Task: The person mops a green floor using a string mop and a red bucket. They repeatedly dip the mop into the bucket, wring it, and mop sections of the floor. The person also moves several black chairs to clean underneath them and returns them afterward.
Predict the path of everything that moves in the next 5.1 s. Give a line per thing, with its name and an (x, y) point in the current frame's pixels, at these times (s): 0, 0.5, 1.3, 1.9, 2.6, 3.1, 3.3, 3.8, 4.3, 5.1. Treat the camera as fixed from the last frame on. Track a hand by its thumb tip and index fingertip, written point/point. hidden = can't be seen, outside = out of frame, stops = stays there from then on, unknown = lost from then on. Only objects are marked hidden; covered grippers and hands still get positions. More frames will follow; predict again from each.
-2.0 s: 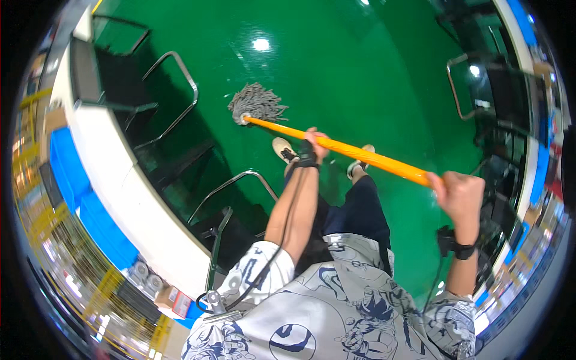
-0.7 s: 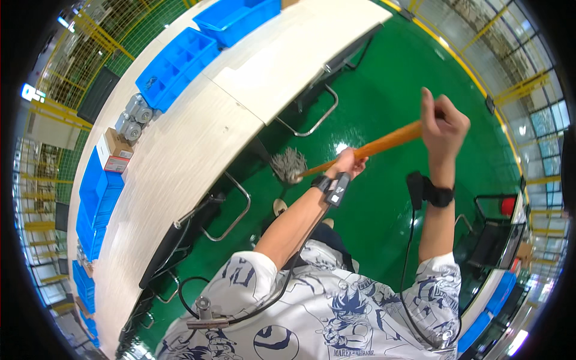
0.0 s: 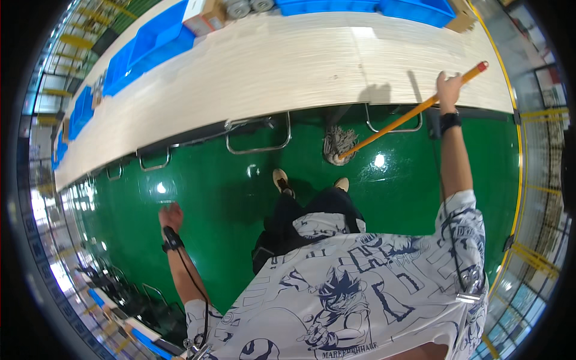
string mop with orange handle: (396, 123) (389, 124) (389, 124) (389, 124) (389, 124) (400, 125) (402, 126) (390, 152) (401, 230) (302, 227)
black chair with chrome frame: (229, 133) (217, 131) (214, 163) (214, 244) (240, 293) (273, 307) stops
left hand: (169, 202)/(175, 200) (150, 135)/(154, 137) (176, 227)/(176, 224) (222, 315)/(222, 312) (261, 342)/(264, 338) (214, 248)/(219, 249) (211, 220)/(215, 219) (281, 180)/(282, 183) (356, 227)/(359, 236) (311, 241)/(307, 247)
right hand: (440, 69)/(452, 73) (228, 120)/(241, 117) (239, 169)/(246, 157) (218, 260)/(217, 249) (233, 282)/(225, 269) (456, 90)/(451, 69) (471, 82)/(472, 78) (453, 147)/(454, 148) (442, 340)/(440, 351) (305, 313)/(305, 319)

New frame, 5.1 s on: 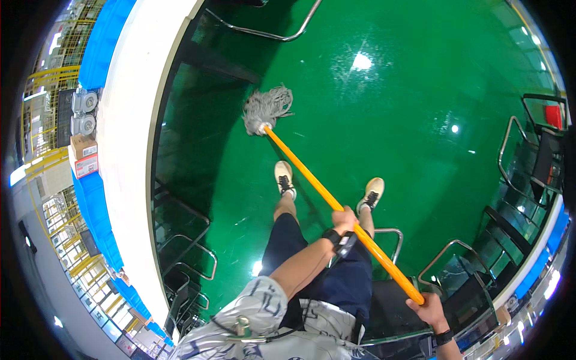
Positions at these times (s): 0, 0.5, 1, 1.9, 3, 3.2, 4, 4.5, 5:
string mop with orange handle: (328, 198) (205, 129) (323, 178) (193, 157) (247, 172) (188, 174) (342, 204) (190, 202) (315, 196)
left hand: (348, 204)/(351, 214) (207, 114)/(205, 118) (359, 197)/(362, 204) (198, 153)/(199, 157) (271, 173)/(269, 176) (196, 168)/(196, 170) (398, 240)/(392, 244) (190, 195)/(193, 196) (355, 207)/(354, 214)
right hand: (407, 302)/(416, 304) (225, 165)/(231, 172) (424, 269)/(423, 273) (216, 195)/(227, 201) (304, 221)/(316, 215) (220, 206)/(225, 205) (461, 291)/(467, 289) (212, 244)/(217, 242) (428, 257)/(437, 253)

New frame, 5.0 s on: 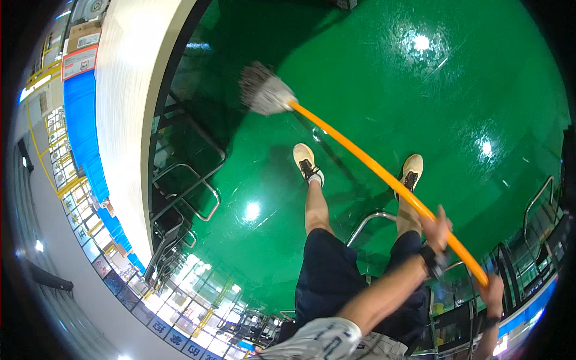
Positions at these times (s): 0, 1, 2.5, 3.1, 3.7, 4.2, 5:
string mop with orange handle: (378, 169) (207, 128) (303, 152) (342, 179) (279, 180) (408, 202) (266, 217)
left hand: (440, 206)/(433, 213) (213, 120)/(212, 130) (338, 169)/(336, 177) (378, 189)/(379, 197) (269, 175)/(275, 181) (412, 212)/(422, 220) (261, 209)/(266, 215)
right hand: (477, 285)/(486, 283) (232, 168)/(245, 170) (388, 232)/(401, 235) (438, 271)/(458, 274) (324, 271)/(345, 271) (511, 308)/(529, 306) (286, 278)/(299, 268)

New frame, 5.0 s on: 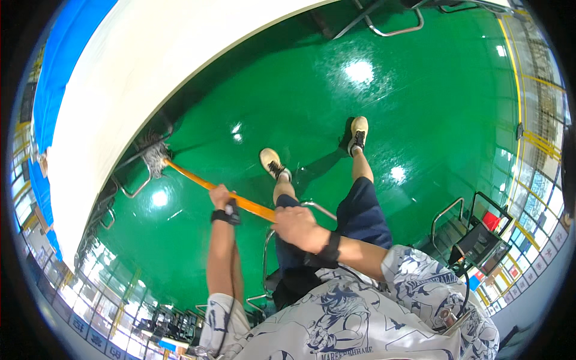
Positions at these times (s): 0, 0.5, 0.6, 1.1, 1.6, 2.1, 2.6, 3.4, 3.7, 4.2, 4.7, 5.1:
string mop with orange handle: (216, 190) (394, 102) (416, 80) (422, 16) (416, 29) (432, 35) (432, 35) (432, 35) (432, 35) (432, 35) (432, 35) (427, 41)
black chair with chrome frame: (275, 270) (275, 270) (275, 270) (275, 270) (342, 316) (332, 303) (338, 317) (275, 235) (235, 180) (197, 145) (221, 113) (221, 113)
left hand: (218, 180)/(222, 186) (424, 84)/(422, 92) (441, 64)/(448, 72) (333, 113)/(338, 119) (347, 338)/(351, 332) (388, 332)/(389, 320) (385, 327)/(382, 320) (274, 330)/(268, 316) (179, 287)/(183, 272) (112, 212)/(112, 207) (182, 221)/(165, 217) (272, 170)/(263, 171)
right hand: (273, 227)/(284, 217) (529, 108)/(532, 104) (546, 91)/(551, 87) unknown

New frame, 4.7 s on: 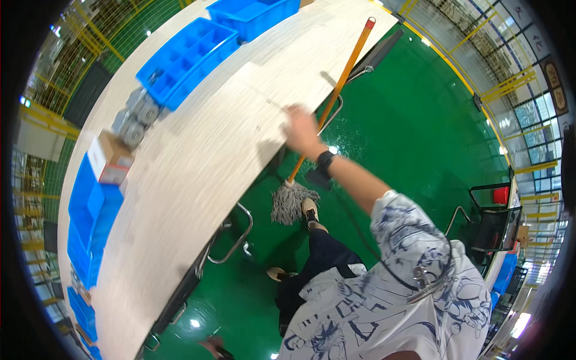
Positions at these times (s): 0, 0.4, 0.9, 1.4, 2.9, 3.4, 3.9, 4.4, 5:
string mop with orange handle: (326, 112) (318, 130) (334, 136) (301, 225) (307, 255) (296, 356) (324, 297) (338, 257) outside
left hand: (207, 319)/(196, 319) (243, 278)/(240, 279) (274, 204)/(276, 210) (323, 228)/(322, 232) (331, 267)/(323, 263) outside (341, 312)/(338, 315) (355, 276)/(350, 277) outside
right hand: (284, 127)/(288, 110) (362, 28)/(367, 33) (379, 84)/(377, 84) (370, 301)/(362, 286) (335, 331)/(327, 333) outside outside (350, 329)/(343, 330) outside

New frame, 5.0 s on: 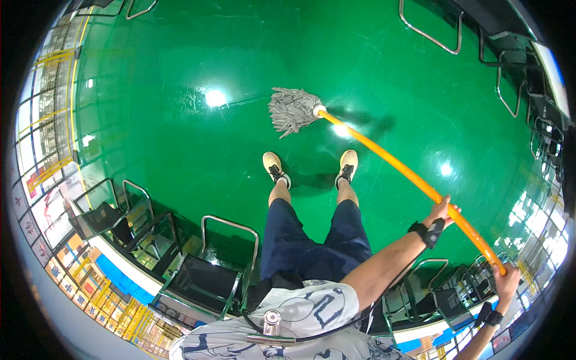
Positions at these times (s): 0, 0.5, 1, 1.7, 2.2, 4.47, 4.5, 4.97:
string mop with orange handle: (400, 167) (236, 141) (211, 164) (407, 207) (243, 223) (417, 234) (423, 232) (373, 270)
left hand: (447, 193)/(448, 200) (262, 142)/(267, 146) (225, 165)/(223, 167) (430, 207)/(433, 213) (251, 201)/(253, 203) (444, 222)/(444, 223) (455, 220)/(455, 221) (386, 249)/(386, 249)
right hand: (498, 265)/(506, 273) (298, 209)/(312, 209) (250, 206)/(259, 208) (487, 291)/(490, 297) (299, 260)/(309, 257) (494, 263)/(500, 262) (501, 263)/(508, 263) (437, 291)/(449, 287)

